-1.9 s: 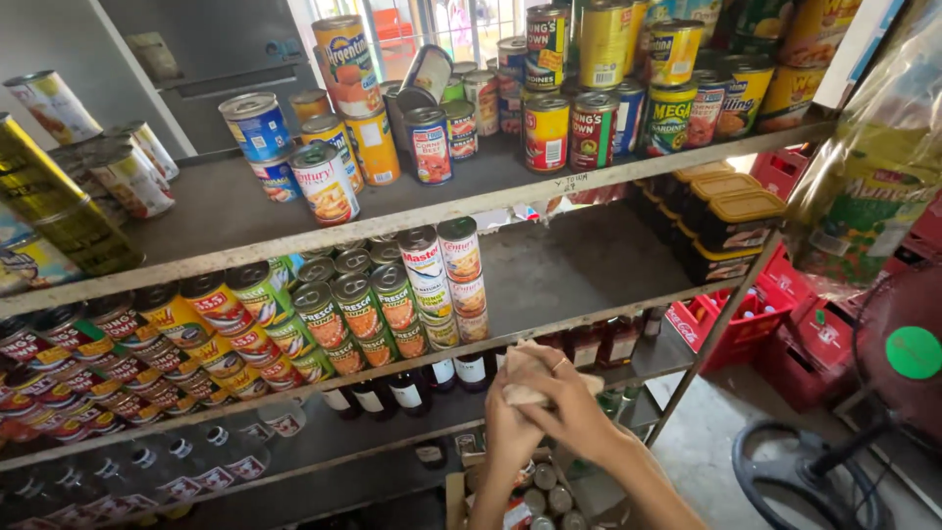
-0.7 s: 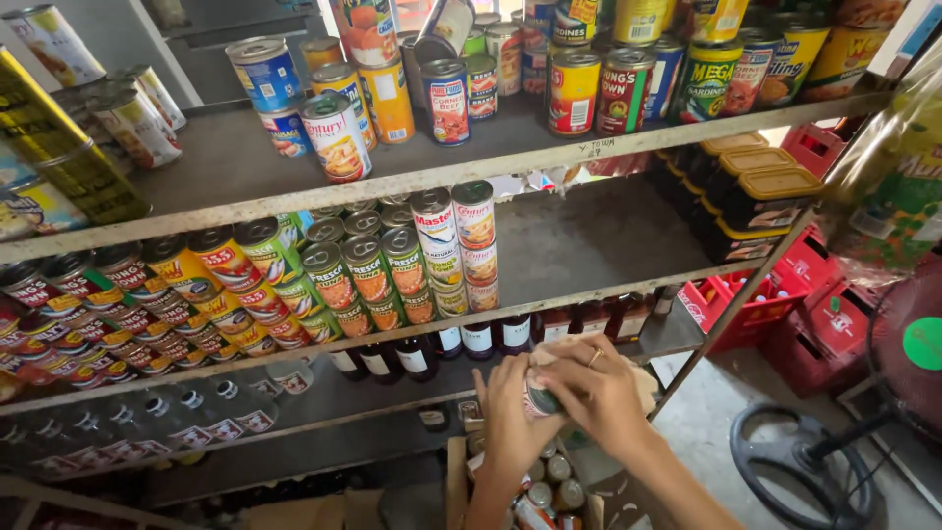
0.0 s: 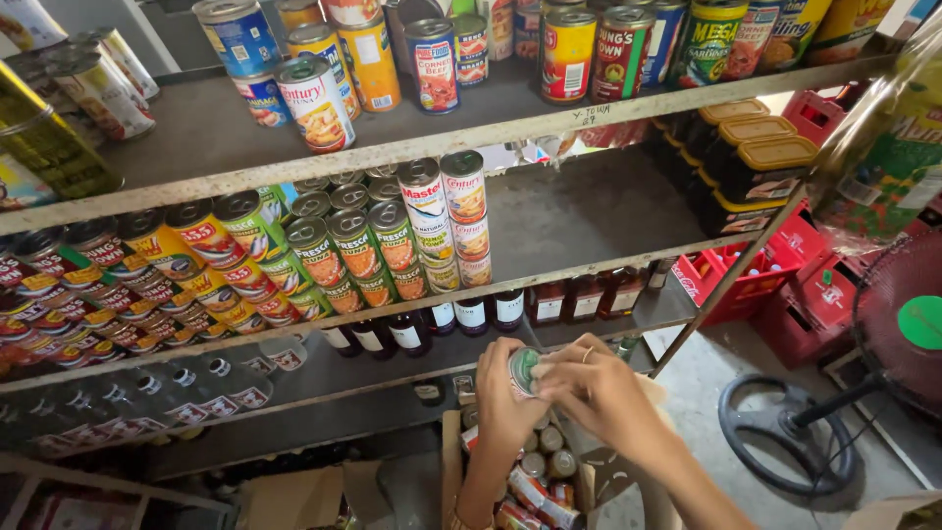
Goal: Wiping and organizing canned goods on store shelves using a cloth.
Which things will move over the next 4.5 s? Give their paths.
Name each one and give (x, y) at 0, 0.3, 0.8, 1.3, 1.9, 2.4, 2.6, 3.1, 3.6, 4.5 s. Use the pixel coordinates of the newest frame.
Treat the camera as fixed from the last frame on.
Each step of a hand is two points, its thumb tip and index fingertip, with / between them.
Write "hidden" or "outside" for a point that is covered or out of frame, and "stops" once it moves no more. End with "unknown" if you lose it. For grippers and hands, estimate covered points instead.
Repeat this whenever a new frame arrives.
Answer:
beige cloth: (636, 395) (624, 373) (535, 358) (529, 364) (526, 389) (486, 336) (537, 402) (535, 399) (493, 311) (502, 349)
white Century Tuna can: (527, 374) (534, 377) (500, 350) (493, 355) (484, 355) (494, 376) (496, 369) (507, 375) (501, 369) hidden
left hand: (559, 381)/(525, 354) (565, 390)/(528, 352) (471, 331)/(494, 327) (464, 336)/(501, 327) (450, 332)/(479, 330) (471, 344)/(486, 326) (445, 349)/(483, 333) (463, 353)/(492, 345) (468, 345)/(492, 337) (462, 344)/(484, 334)
right hand: (548, 394)/(543, 384) (539, 363)/(536, 353) (538, 376)/(543, 332) (534, 391)/(521, 357) (553, 404)/(516, 379) (502, 375)/(481, 342) (522, 346)/(504, 324) (524, 334)/(505, 307) (514, 335)/(500, 299) (509, 398)/(495, 364)

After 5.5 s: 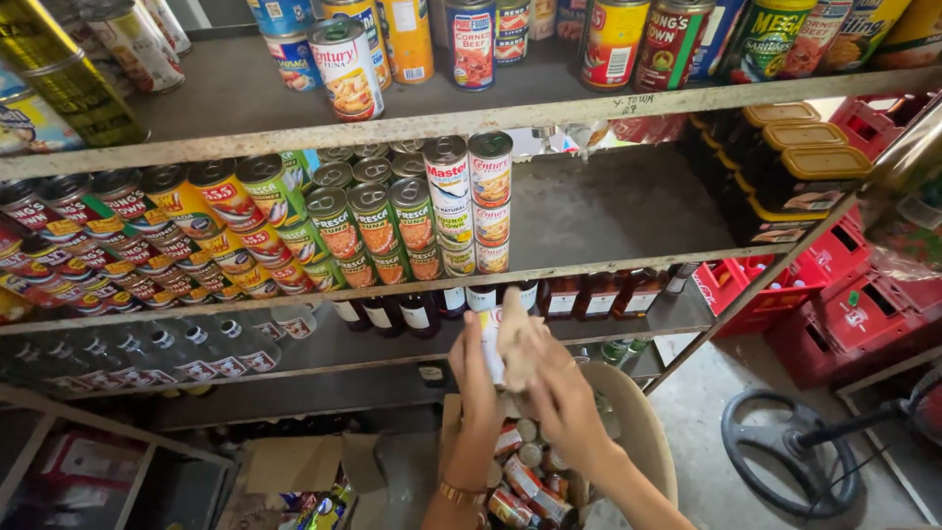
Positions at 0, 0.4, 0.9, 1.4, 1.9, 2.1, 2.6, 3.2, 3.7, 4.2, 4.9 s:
beige cloth: (517, 342) (535, 359) (574, 338) (582, 364) (588, 376) (577, 407) (542, 367) (540, 384) (514, 335) (522, 344) (566, 247)
white Century Tuna can: (493, 347) (514, 358) (521, 363) (534, 383) (532, 388) (525, 377) (505, 337) (500, 347) (498, 344) (495, 341) (520, 299)
left hand: (469, 321)/(499, 318) (483, 328)/(502, 332) (553, 375)/(529, 341) (560, 399)/(540, 353) (562, 393)/(540, 355) (557, 391)/(539, 353) (475, 322)/(513, 321) (469, 327)/(507, 325) (495, 339)/(509, 317) (469, 320)/(508, 313) (508, 285)/(513, 275)
right hand: (533, 378)/(522, 341) (542, 339)/(530, 309) (577, 349)/(575, 321) (550, 379)/(554, 355) (559, 382)/(566, 360) (546, 408)/(547, 383) (539, 402)/(537, 384) (544, 412)/(529, 397) (518, 368)/(504, 333) (533, 361)/(526, 320) (542, 268)/(559, 227)

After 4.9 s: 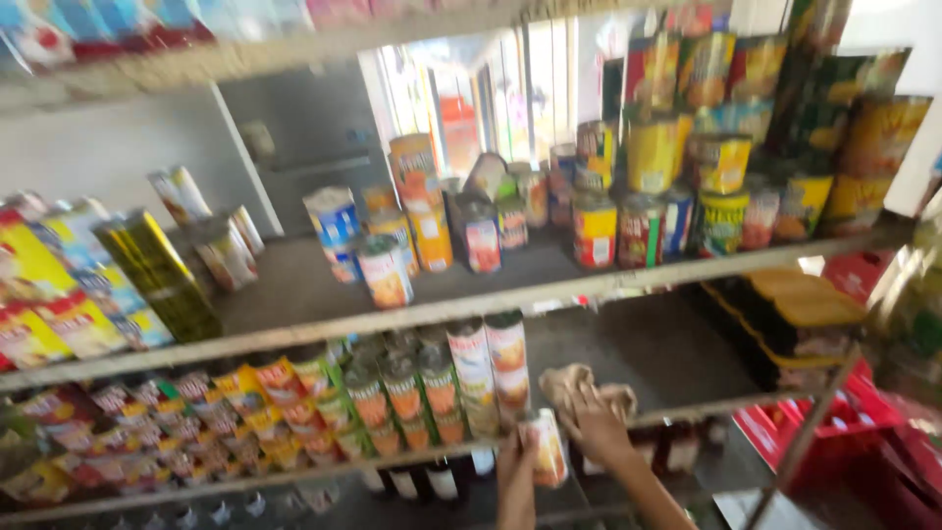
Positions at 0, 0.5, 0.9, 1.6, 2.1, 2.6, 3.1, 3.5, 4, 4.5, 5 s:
white Century Tuna can: (543, 448) (525, 425) (515, 421) (520, 411) (521, 401) (517, 402) (517, 396) (516, 396) (514, 397) stops
white Century Tuna can: (386, 272) (386, 272) (386, 272) (386, 272) (386, 272) (386, 272) (386, 272) (386, 272) (386, 272) (382, 263) (403, 255)
stack of Century Tuna cans: (509, 371) (509, 371) (509, 371) (507, 360) (507, 353) stops
left hand: (530, 432)/(535, 422) (536, 435)/(510, 404) (536, 434)/(512, 411) (539, 423)/(510, 397) (538, 413)/(504, 387) (535, 412)/(509, 391) (527, 421)/(507, 396) (530, 422)/(503, 396) (526, 418)/(506, 398) (396, 274)/(356, 257) (434, 262)/(395, 239)
right hand: (563, 413)/(575, 372) (525, 462)/(521, 420) (536, 424)/(536, 388) (527, 417)/(523, 376) (529, 401)/(528, 362) (541, 421)/(532, 398) (526, 417)/(524, 390) (526, 417)/(524, 391) (529, 419)/(532, 397) (442, 287)/(439, 275) (449, 269)/(433, 237)

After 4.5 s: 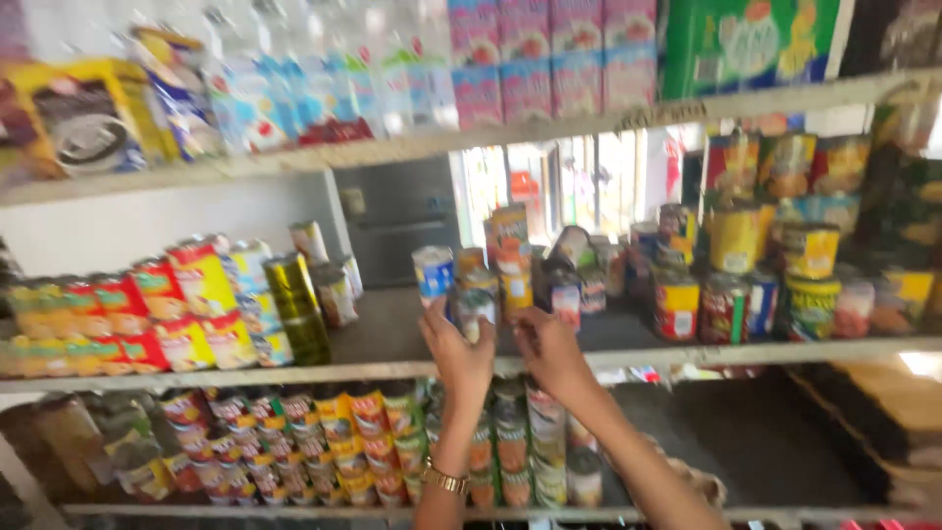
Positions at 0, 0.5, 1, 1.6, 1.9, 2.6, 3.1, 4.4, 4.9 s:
beige cloth: (689, 486) (689, 486) (651, 452) (619, 526) outside outside outside outside outside
white Century Tuna can: (473, 309) (495, 304) (625, 482) outside outside outside hidden outside outside
left hand: (481, 321)/(449, 301) (519, 313)/(487, 289) (653, 498)/(616, 459) outside/(648, 515) outside outside outside outside outside
right hand: (521, 337)/(519, 325) (532, 320)/(520, 290) (657, 471)/(666, 438) outside outside outside outside outside outside

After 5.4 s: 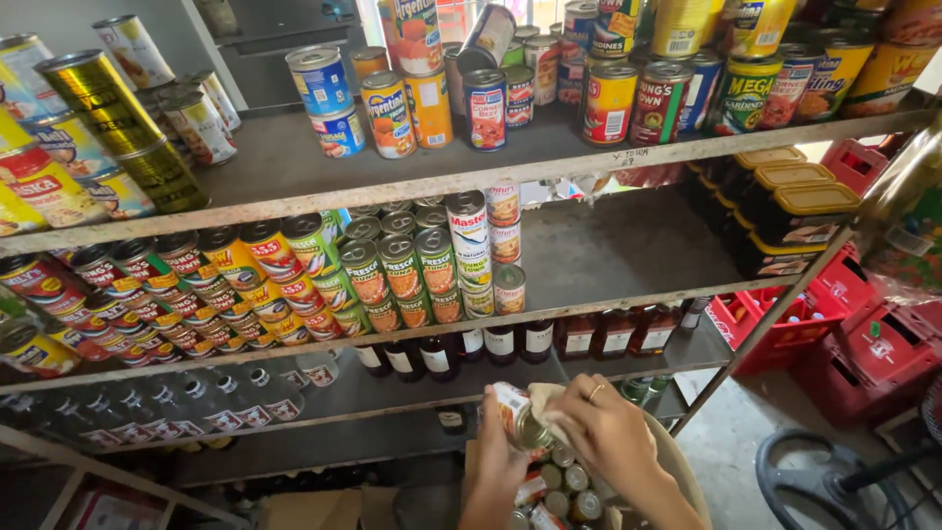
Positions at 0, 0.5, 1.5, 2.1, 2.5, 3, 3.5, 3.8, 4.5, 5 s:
beige cloth: (551, 408) (515, 397) (506, 429) (512, 428) (557, 400) (549, 400) (544, 397) (570, 396) stops
white Century Tuna can: (518, 415) (519, 413) (522, 410) (524, 404) (538, 417) (529, 420) (517, 392) (543, 411) (536, 412) (535, 400)
left hand: (487, 392)/(516, 392) (497, 402)/(517, 392) (491, 385)/(515, 386) (509, 377)/(510, 372) (513, 383)/(534, 384) (498, 387)/(531, 390) (500, 376)/(520, 382) (543, 383)/(546, 383) (507, 384)/(526, 388) (554, 394)/(544, 384)
right hand: (552, 421)/(552, 413) (524, 424)/(520, 379) (551, 409)/(545, 398) (554, 400)/(541, 383) (565, 381)/(556, 364) (554, 382)/(536, 352) (543, 398)/(553, 355) (572, 369)/(554, 356) (562, 389)/(559, 358) (565, 360)/(549, 357)

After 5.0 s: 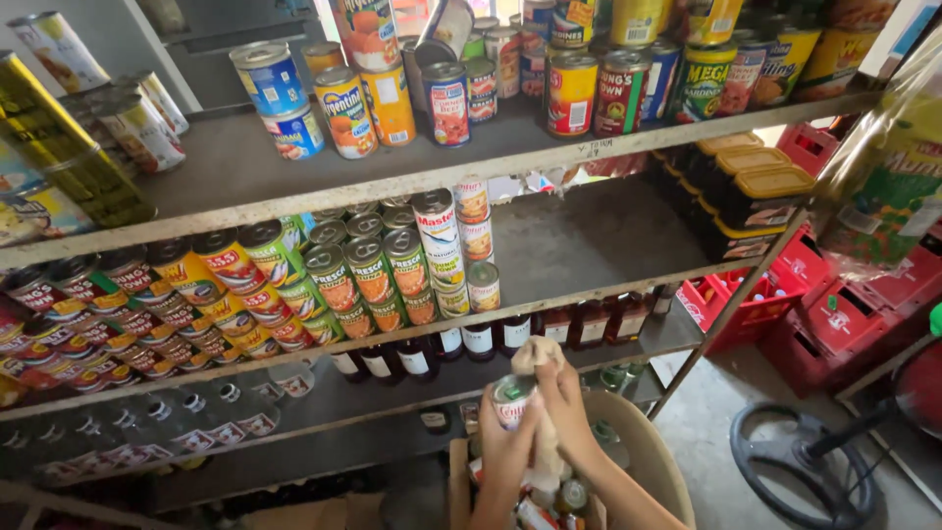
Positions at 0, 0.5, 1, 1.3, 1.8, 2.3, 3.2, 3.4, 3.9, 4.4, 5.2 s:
beige cloth: (542, 397) (533, 404) (548, 422) (537, 407) (553, 420) (564, 409) (517, 403) (514, 383) (489, 409) (495, 380) (553, 331)
white Century Tuna can: (514, 403) (507, 398) (519, 411) (522, 420) (527, 423) (515, 420) (504, 417) (522, 430) (503, 397) (486, 366) (513, 345)
left hand: (532, 396)/(521, 386) (545, 408)/(516, 374) (554, 418)/(526, 384) (556, 427)/(527, 388) (557, 434)/(527, 396) (543, 428)/(512, 397) (475, 386)/(501, 381) (492, 390)/(511, 384) (479, 388)/(489, 375) (473, 360)/(496, 356) (507, 336)/(507, 327)
right hand: (541, 360)/(525, 358) (539, 410)/(515, 387) (545, 421)/(531, 403) (542, 407)/(535, 387) (543, 405)/(540, 392) (555, 398)/(543, 369) (534, 415)/(529, 381) (527, 403)/(510, 372) (514, 427)/(492, 403) (510, 403)/(500, 368) (549, 305)/(569, 290)

